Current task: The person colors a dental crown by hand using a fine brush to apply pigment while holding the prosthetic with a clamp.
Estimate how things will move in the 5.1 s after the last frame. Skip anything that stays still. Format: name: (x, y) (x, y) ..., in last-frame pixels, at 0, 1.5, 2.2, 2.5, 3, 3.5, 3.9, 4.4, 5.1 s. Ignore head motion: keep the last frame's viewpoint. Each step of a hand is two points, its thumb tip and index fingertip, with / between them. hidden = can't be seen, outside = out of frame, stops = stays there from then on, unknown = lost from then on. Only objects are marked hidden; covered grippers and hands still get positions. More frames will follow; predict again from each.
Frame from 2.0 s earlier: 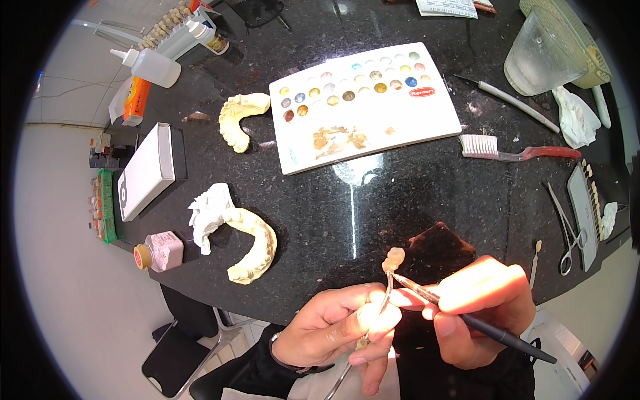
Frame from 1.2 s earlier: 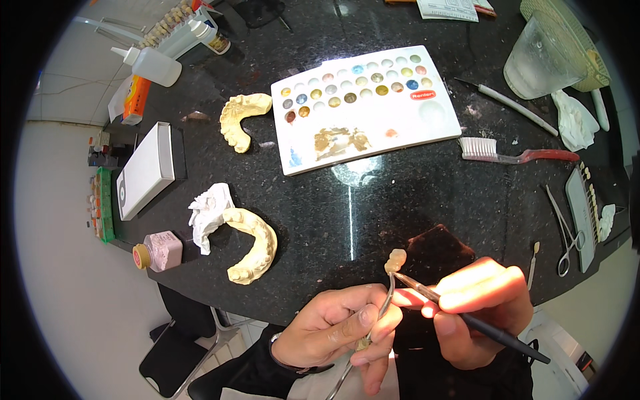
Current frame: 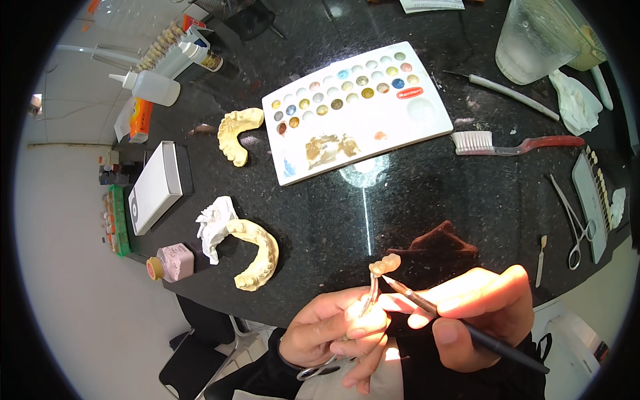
black fine-tipped brush: (467, 329) (473, 333) (474, 328) (479, 329) (483, 339) (489, 364) (490, 367) (493, 367) (484, 365)
curved metal clamp: (355, 325) (354, 324) (356, 324) (357, 324) (361, 330) (371, 342) stops
ivory dental crown bridge: (386, 265) (384, 267) (386, 267) (388, 268) (395, 275) (409, 293) (412, 294) (410, 293) (406, 287)
left hand: (345, 306)/(351, 333) (340, 302)/(350, 333) (348, 293)/(353, 332) (348, 295)/(353, 333) (359, 306)/(361, 337) (363, 321)/(374, 350) (364, 322)/(374, 354) (367, 320)/(372, 352) (355, 316)/(399, 328)
right hand: (436, 325)/(461, 296) (434, 325)/(459, 297) (439, 320)/(456, 293) (447, 321)/(463, 293) (462, 325)/(473, 297) (472, 350)/(485, 317) (470, 353)/(484, 322) (472, 352)/(484, 322) (457, 354)/(477, 322)

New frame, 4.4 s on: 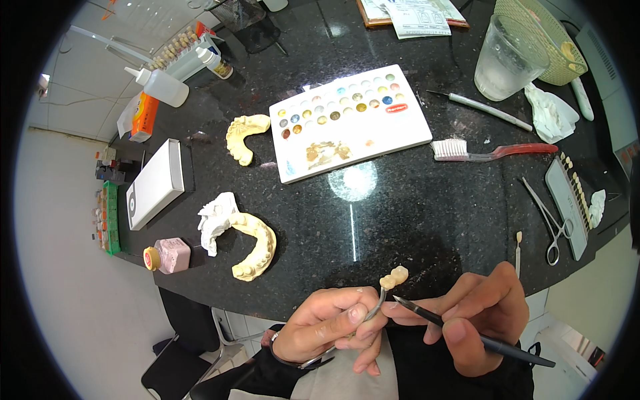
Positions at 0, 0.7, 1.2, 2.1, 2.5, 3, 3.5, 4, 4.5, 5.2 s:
black fine-tipped brush: (476, 338) (467, 336) (465, 333) (466, 335) (470, 335) (472, 331) (472, 332) (458, 330) (448, 340) (447, 337)
curved metal clamp: (358, 326) (357, 324) (357, 323) (357, 323) (357, 323) (356, 324) (355, 325) (346, 319) stops
ivory dental crown bridge: (394, 278) (390, 274) (390, 274) (391, 275) (390, 275) (388, 276) (388, 278) (378, 271) stops
left hand: (355, 302)/(361, 336) (345, 300)/(385, 314) (346, 300)/(391, 310) (347, 303)/(387, 308) (345, 302)/(385, 312) (347, 304)/(370, 325) (350, 299)/(357, 335) (342, 290)/(345, 329) (345, 293)/(349, 327) (340, 288)/(344, 327)
right hand: (453, 321)/(463, 300) (439, 324)/(456, 298) (440, 318)/(453, 296) (441, 324)/(457, 298) (447, 320)/(460, 299) (445, 319)/(458, 296) (446, 320)/(458, 297) (429, 322)/(451, 296) (410, 328)/(434, 308) (411, 326)/(436, 308)

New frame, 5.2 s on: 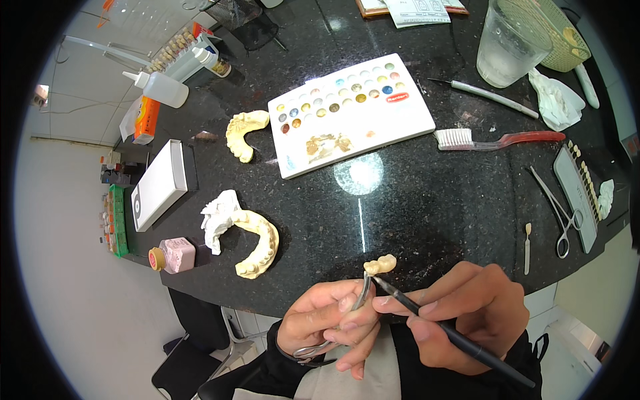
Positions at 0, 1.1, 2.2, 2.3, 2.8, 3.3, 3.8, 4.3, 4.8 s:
black fine-tipped brush: (453, 336) (457, 335) (473, 334) (475, 334) (479, 338) (479, 346) (474, 345) stops
curved metal clamp: (348, 315) (348, 315) (357, 324) stops
ivory dental crown bridge: (380, 265) (379, 267) (396, 277) (398, 278) (399, 282) stops
left hand: (343, 285)/(347, 324) (331, 304)/(366, 318) (349, 298)/(360, 334) (352, 298)/(363, 333) (352, 300)/(362, 334) (355, 297)/(364, 337) (345, 306)/(392, 317) (353, 300)/(363, 339) (352, 299)/(361, 337)
right hand: (415, 324)/(442, 305) (420, 322)/(443, 303) (443, 324)/(466, 299) (441, 319)/(465, 297) (443, 327)/(465, 301) (446, 326)/(471, 304) (441, 334)/(465, 308) (438, 335)/(465, 307) (436, 336)/(464, 310)

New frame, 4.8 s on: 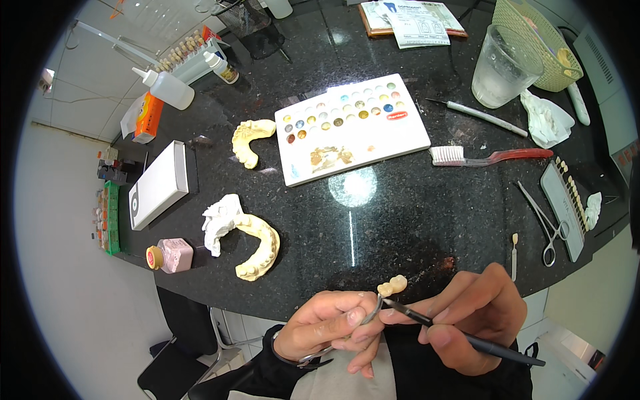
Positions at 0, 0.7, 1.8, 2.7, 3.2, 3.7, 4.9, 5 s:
black fine-tipped brush: (465, 339) (463, 344) (444, 329) (448, 329) (451, 327) stops
curved metal clamp: (355, 327) (354, 326) (365, 322) stops
ivory dental crown bridge: (392, 286) (391, 284) (392, 258) (397, 258) (395, 258) (395, 259) (388, 259) (388, 258)
left hand: (351, 300)/(359, 336) (350, 299)/(356, 335) (366, 300)/(385, 319) (372, 300)/(390, 315) (369, 301)/(390, 315) (370, 301)/(388, 317) (365, 298)/(392, 310) (364, 298)/(386, 315)
right hand: (431, 331)/(456, 308) (422, 332)/(448, 312) (418, 316)/(436, 303) (416, 317)/(446, 300) (421, 317)/(446, 297) (424, 317)/(448, 298) (421, 314)/(440, 299) (420, 313)/(440, 298)

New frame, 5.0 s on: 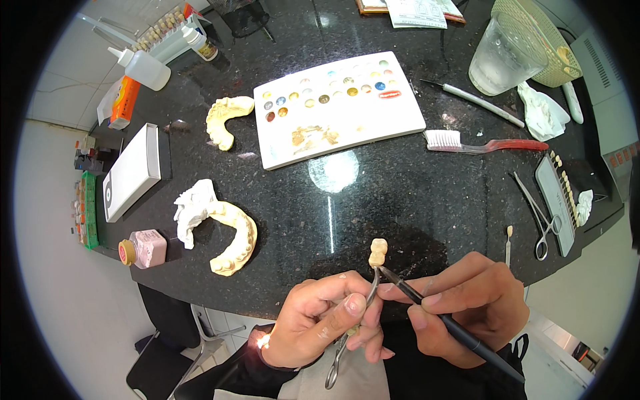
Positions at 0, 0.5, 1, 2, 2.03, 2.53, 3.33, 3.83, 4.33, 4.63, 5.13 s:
black fine-tipped brush: (452, 326) (454, 329) (452, 329) (438, 342) (436, 339) (440, 339) (439, 344) (445, 337) (444, 340) (443, 345) (444, 347)
curved metal clamp: (355, 322) (357, 324) (356, 325) (331, 318) (330, 318) (330, 320) (328, 320) (331, 321) (331, 321) (334, 321) (337, 324)
ivory dental crown bridge: (378, 252) (380, 254) (379, 254) (361, 262) (361, 263) (360, 264) (359, 266) (361, 266) (362, 266) (364, 268) (367, 271)
left hand: (353, 297)/(376, 314) (355, 299)/(374, 323) (357, 300)/(375, 322) (322, 291)/(347, 322) (319, 291)/(351, 321) (322, 288)/(331, 326) (320, 287)/(330, 325) (323, 291)/(330, 327) (321, 291)/(334, 327) (323, 292)/(337, 329) (325, 293)/(360, 324)
right hand: (415, 312)/(438, 297) (421, 314)/(441, 299) (416, 318)/(438, 297) (392, 329)/(423, 312) (392, 329)/(422, 310) (397, 327)/(424, 308) (395, 332)/(422, 311) (400, 322)/(429, 299) (400, 331)/(432, 304) (400, 333)/(433, 309) (398, 333)/(429, 310)

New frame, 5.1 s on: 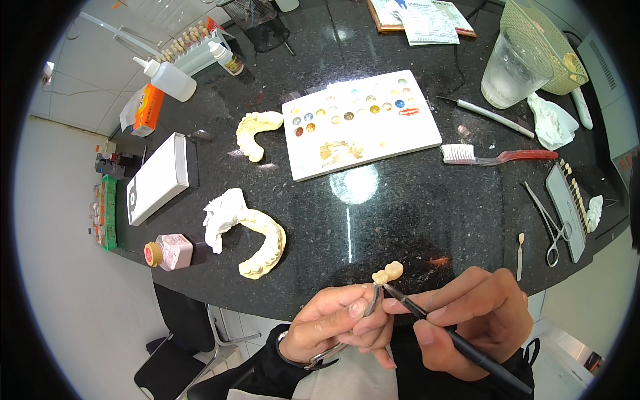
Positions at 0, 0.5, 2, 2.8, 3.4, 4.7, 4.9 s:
black fine-tipped brush: (457, 341) (459, 337) (459, 330) (503, 287) (511, 350) (497, 349) (500, 349)
curved metal clamp: (359, 322) (360, 321) (358, 316) (377, 318) (456, 302) (442, 294) (442, 294)
ivory dental crown bridge: (388, 273) (389, 272) (388, 264) (401, 237) (486, 223) (472, 217) (472, 218)
left hand: (349, 293)/(380, 323) (352, 292)/(372, 327) (350, 289)/(359, 323) (380, 280)/(386, 308) (473, 278)/(476, 290) (457, 275)/(462, 289) (455, 276)/(463, 287)
right hand: (415, 329)/(444, 306) (418, 328)/(447, 304) (421, 316)/(447, 298) (488, 287)/(486, 276) (485, 353)/(508, 329) (479, 353)/(483, 329) (486, 354)/(486, 327)

